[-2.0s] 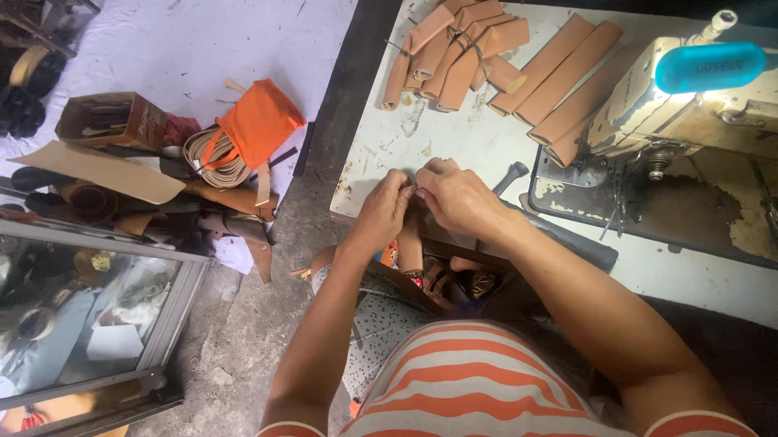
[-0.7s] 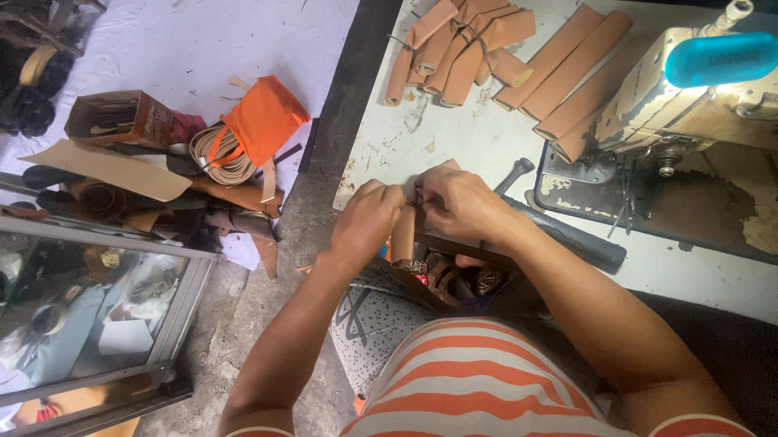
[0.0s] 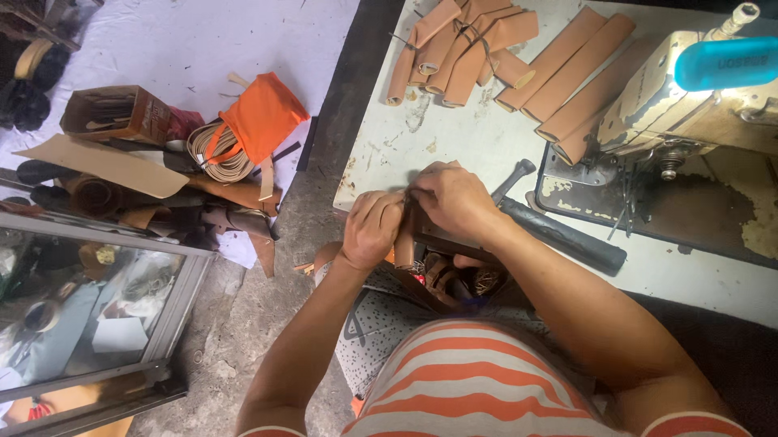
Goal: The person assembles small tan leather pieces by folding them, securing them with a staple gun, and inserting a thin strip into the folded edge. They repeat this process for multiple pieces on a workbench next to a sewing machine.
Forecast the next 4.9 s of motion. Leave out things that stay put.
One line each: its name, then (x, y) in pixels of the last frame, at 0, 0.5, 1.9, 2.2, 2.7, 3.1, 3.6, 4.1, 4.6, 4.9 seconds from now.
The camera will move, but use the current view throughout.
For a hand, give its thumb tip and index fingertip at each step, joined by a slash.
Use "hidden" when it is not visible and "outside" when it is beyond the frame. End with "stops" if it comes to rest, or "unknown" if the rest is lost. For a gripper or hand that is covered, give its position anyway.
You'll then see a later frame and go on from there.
folded tan leather piece with dark tie: (408, 206) (403, 202) (408, 195) (411, 194) (404, 194) (405, 192) (394, 188) (402, 193) stops
left hand: (405, 198)/(397, 212) (394, 193)/(388, 182) (405, 196)/(411, 196) (403, 199)/(409, 199) (398, 197)/(401, 194) (398, 196)/(398, 191) (398, 198)/(398, 198) (398, 196)/(396, 185) stops

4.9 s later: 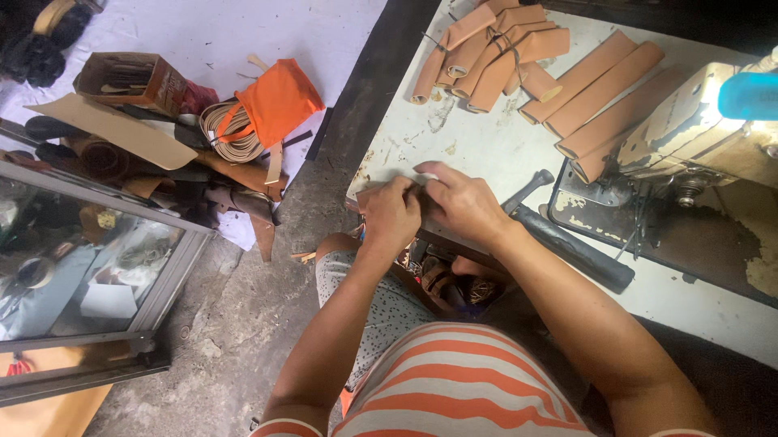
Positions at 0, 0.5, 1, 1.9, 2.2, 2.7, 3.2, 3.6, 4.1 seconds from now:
folded tan leather piece with dark tie: (418, 191) (420, 190) (416, 193) (415, 195) (405, 190) (411, 186) (434, 189) (454, 172) (474, 30)
left hand: (413, 194)/(413, 188) (410, 191)/(415, 191) (413, 194)/(418, 195) (399, 201)/(402, 198) (398, 201)/(400, 202) (375, 175)/(384, 174) (420, 201)/(423, 185) (437, 180)/(439, 187) (473, 57)/(461, 34)
right hand: (432, 205)/(433, 193) (436, 199)/(433, 189) (428, 204)/(430, 192) (438, 164)/(445, 155) (411, 185)/(411, 173) (436, 206)/(446, 185) (451, 187)/(445, 180) (502, 184)/(494, 195) (559, 236)/(577, 219)

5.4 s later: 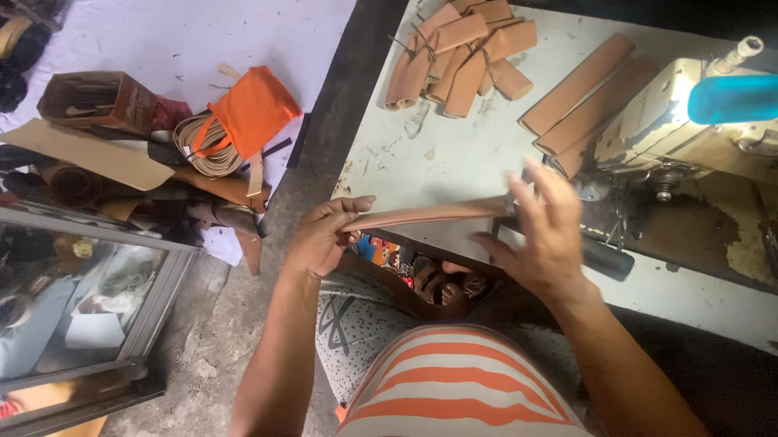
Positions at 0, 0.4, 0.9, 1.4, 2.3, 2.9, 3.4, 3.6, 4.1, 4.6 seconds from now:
folded tan leather piece: (428, 214) (391, 192) (408, 179) (410, 175) (409, 177) (403, 190) (389, 193) (387, 188) (406, 183) (407, 183)
left hand: (356, 213)/(369, 203) (345, 190)/(343, 176) (410, 187)/(412, 176) (411, 184)/(409, 170) (408, 181)/(406, 173) (424, 265)/(428, 233) (394, 206)/(364, 175) (377, 200)/(318, 165) (403, 190)/(398, 171) (407, 183)/(407, 181)
right hand: (478, 224)/(515, 171) (438, 188)/(432, 185) (409, 234)/(422, 179) (413, 233)/(423, 174) (415, 234)/(420, 175) (435, 176)/(413, 166) (435, 181)/(421, 169) (426, 203)/(423, 175) (408, 235)/(419, 182) (415, 234)/(422, 181)

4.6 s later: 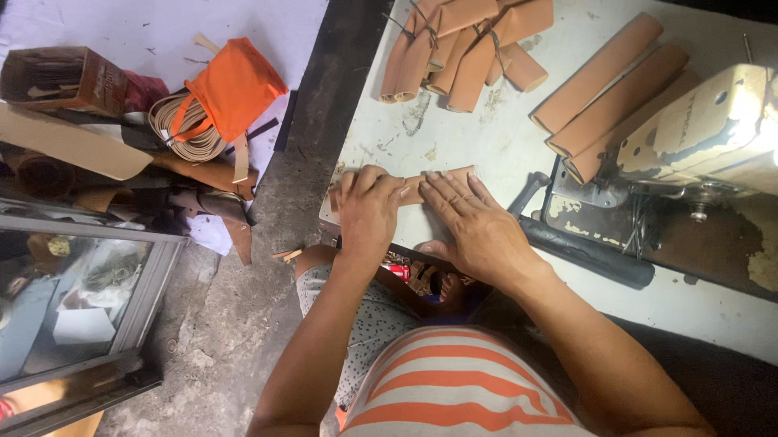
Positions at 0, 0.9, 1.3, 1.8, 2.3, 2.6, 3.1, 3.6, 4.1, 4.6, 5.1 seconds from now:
folded tan leather piece: (406, 191) (411, 190) (412, 191) (412, 196) (418, 200) (416, 196) (416, 198) (413, 201) (403, 205) (409, 222) (426, 228)
left hand: (405, 188)/(405, 185) (414, 179)/(408, 187) (414, 184)/(408, 190) (415, 193)/(407, 196) (421, 205)/(416, 207) (405, 199)/(398, 196) (415, 199)/(402, 207) (421, 219)/(412, 217) (413, 237)/(405, 221) (306, 240)/(309, 204) (442, 250)/(429, 245)
right hand: (416, 248)/(422, 187) (415, 249)/(425, 183) (414, 250)/(425, 182) (413, 245)/(427, 182) (425, 245)/(417, 180) (424, 238)/(418, 174) (431, 244)/(418, 184) (428, 250)/(412, 195) (406, 189)/(405, 181) (416, 226)/(422, 225) (425, 241)/(408, 222)

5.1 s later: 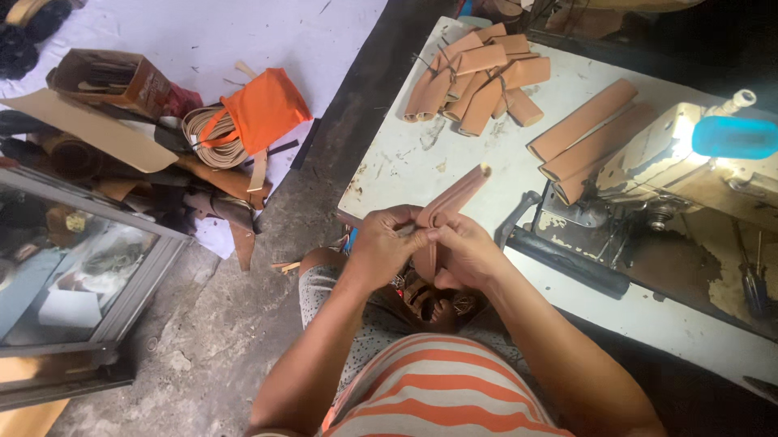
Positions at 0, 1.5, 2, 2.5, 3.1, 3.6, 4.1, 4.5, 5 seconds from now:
folded tan leather piece: (433, 216) (426, 219) (429, 221) (430, 216) (426, 199) (422, 199) (425, 200) (432, 205) (434, 213)
left hand: (447, 225)/(435, 225) (426, 220)/(429, 219) (429, 221)/(433, 222) (432, 220)/(436, 221) (413, 215)/(426, 201) (428, 239)/(423, 199) (421, 210)/(427, 197) (417, 209)/(426, 205) (421, 219)/(430, 221)
right hand: (430, 231)/(416, 217) (437, 220)/(443, 236) (438, 229)/(431, 226) (441, 218)/(438, 225) (438, 229)/(439, 195) (432, 250)/(446, 201) (485, 229)/(472, 193) (478, 220)/(472, 203) (468, 216)/(463, 207)

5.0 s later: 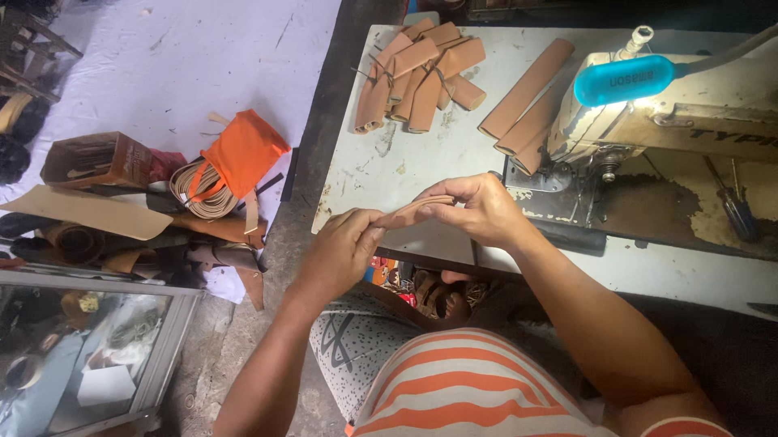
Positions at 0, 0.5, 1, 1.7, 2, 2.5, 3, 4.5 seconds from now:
folded tan leather piece: (389, 218) (378, 235) (372, 231) (379, 246) (380, 247) (385, 239) (398, 208) (348, 257)
left hand: (377, 227)/(388, 226) (388, 240)/(396, 239) (370, 234)/(374, 238) (374, 244)/(375, 251) (373, 243)/(376, 241) (382, 246)/(381, 245) (391, 204)/(393, 204) (366, 242)/(364, 266)
right hand: (422, 213)/(416, 206) (405, 259)/(396, 214) (413, 232)/(405, 220) (419, 252)/(398, 233) (416, 250)/(398, 236) (403, 240)/(398, 232) (423, 210)/(410, 207) (383, 297)/(359, 268)

